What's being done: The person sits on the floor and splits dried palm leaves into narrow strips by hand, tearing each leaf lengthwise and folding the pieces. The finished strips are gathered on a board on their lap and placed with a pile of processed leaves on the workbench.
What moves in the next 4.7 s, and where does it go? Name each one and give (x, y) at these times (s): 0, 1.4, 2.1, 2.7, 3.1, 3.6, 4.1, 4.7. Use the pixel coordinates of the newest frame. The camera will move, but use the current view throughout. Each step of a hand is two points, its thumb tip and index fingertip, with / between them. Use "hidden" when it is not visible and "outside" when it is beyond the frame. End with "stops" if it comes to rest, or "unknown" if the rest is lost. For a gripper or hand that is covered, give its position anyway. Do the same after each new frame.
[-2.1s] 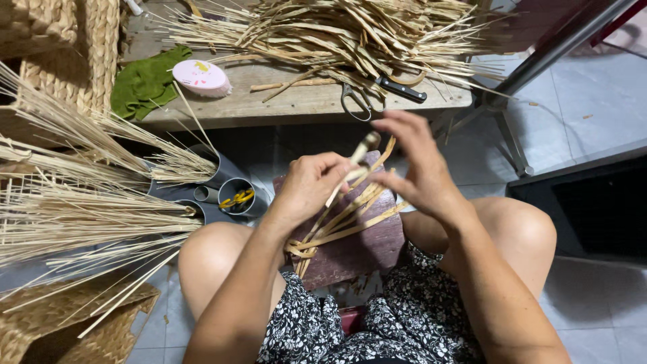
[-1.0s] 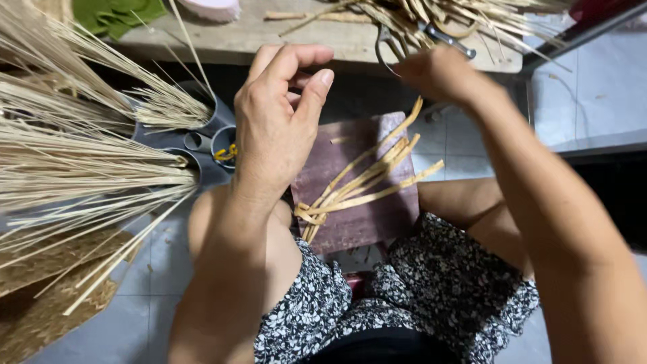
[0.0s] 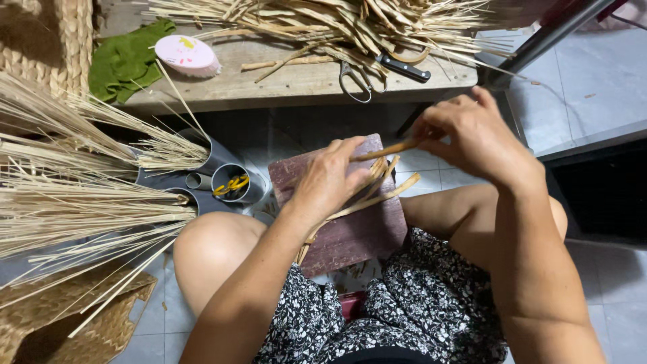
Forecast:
long tan dried leaf strip: (362, 157) (362, 137) (362, 139) (367, 146) (366, 134) (359, 127) stops
left hand: (365, 171)/(360, 141) (364, 148)/(352, 137) (367, 150)/(351, 140) (360, 147)/(353, 142) (345, 134)/(344, 129) (324, 122)/(329, 117) (328, 124)/(335, 116) (349, 133)/(345, 125)
right hand: (420, 148)/(417, 136) (370, 144)/(371, 135) (372, 141)/(371, 137) (378, 128)/(374, 128) (396, 115)/(385, 115) (379, 123)/(375, 116) (386, 118)/(381, 115) (373, 126)/(376, 120)

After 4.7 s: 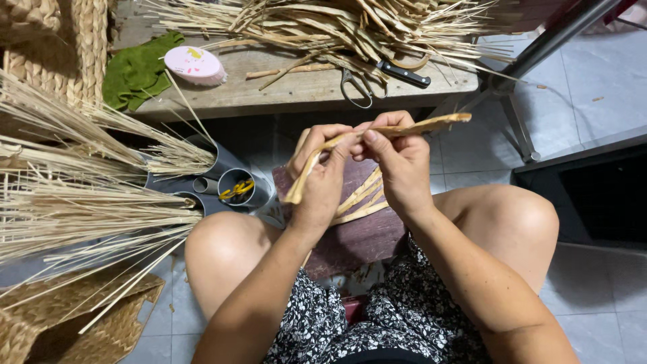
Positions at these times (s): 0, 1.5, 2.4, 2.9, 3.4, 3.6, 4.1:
long tan dried leaf strip: (360, 133) (353, 138) (348, 142) (352, 146) (351, 141) stops
left hand: (348, 138)/(345, 130) (347, 135)/(348, 134) (334, 131)/(339, 140) (333, 132)/(335, 132) (336, 135)/(337, 139) (330, 133)/(333, 136) (351, 146)/(351, 150)
right hand: (372, 131)/(376, 125) (376, 128)/(375, 125) (358, 140)/(363, 131) (362, 138)/(367, 133) (373, 132)/(376, 129) (363, 138)/(366, 134) (366, 136)/(370, 130)

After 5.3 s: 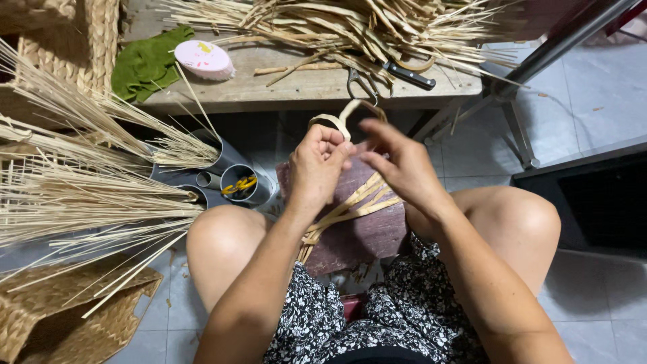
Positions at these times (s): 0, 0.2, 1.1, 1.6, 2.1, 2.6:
long tan dried leaf strip: (345, 131) (365, 183) (342, 214) stops
left hand: (352, 147)/(347, 145) (361, 160)/(358, 160) (225, 60)/(231, 56) (243, 65)/(245, 66) (248, 64)/(249, 63) (255, 60)/(257, 64)
right hand: (357, 161)/(361, 117) (353, 172)/(347, 145) (246, 109)/(244, 113) (208, 313)/(213, 286) (217, 311)/(220, 285) (248, 345)/(248, 314)

